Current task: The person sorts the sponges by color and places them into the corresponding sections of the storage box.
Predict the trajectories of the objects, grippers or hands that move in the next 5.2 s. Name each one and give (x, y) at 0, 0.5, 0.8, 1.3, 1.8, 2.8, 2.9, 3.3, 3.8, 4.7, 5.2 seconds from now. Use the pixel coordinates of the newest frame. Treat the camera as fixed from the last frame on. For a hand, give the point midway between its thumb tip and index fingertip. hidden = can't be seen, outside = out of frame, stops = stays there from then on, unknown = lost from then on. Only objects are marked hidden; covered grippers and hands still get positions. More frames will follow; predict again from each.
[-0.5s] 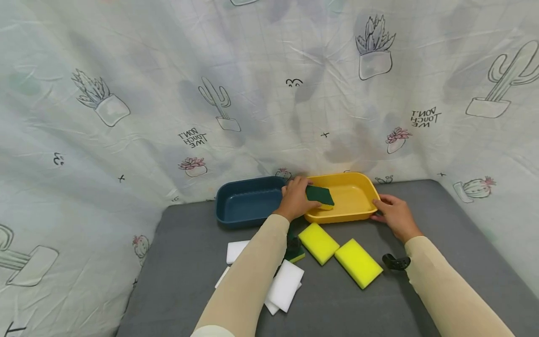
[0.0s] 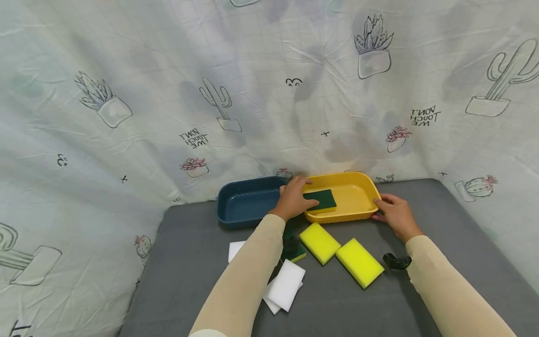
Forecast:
left hand: (314, 193) (317, 192) (321, 194) (316, 207) (310, 215) (297, 234) (297, 235) (296, 238) (297, 244) (292, 240) (293, 238)

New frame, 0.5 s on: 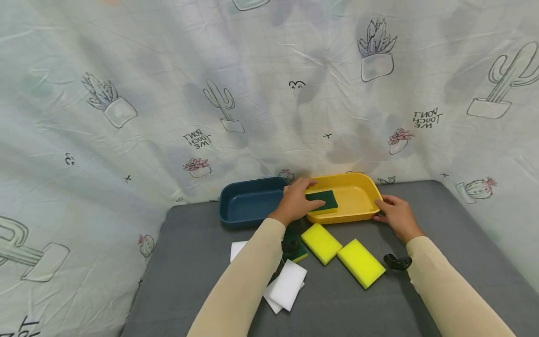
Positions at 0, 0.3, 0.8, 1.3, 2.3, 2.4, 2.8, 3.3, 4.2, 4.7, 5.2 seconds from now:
left hand: (319, 193) (323, 195) (318, 208) (312, 216) (299, 235) (298, 235) (298, 239) (298, 245) (293, 241) (294, 239) (296, 236)

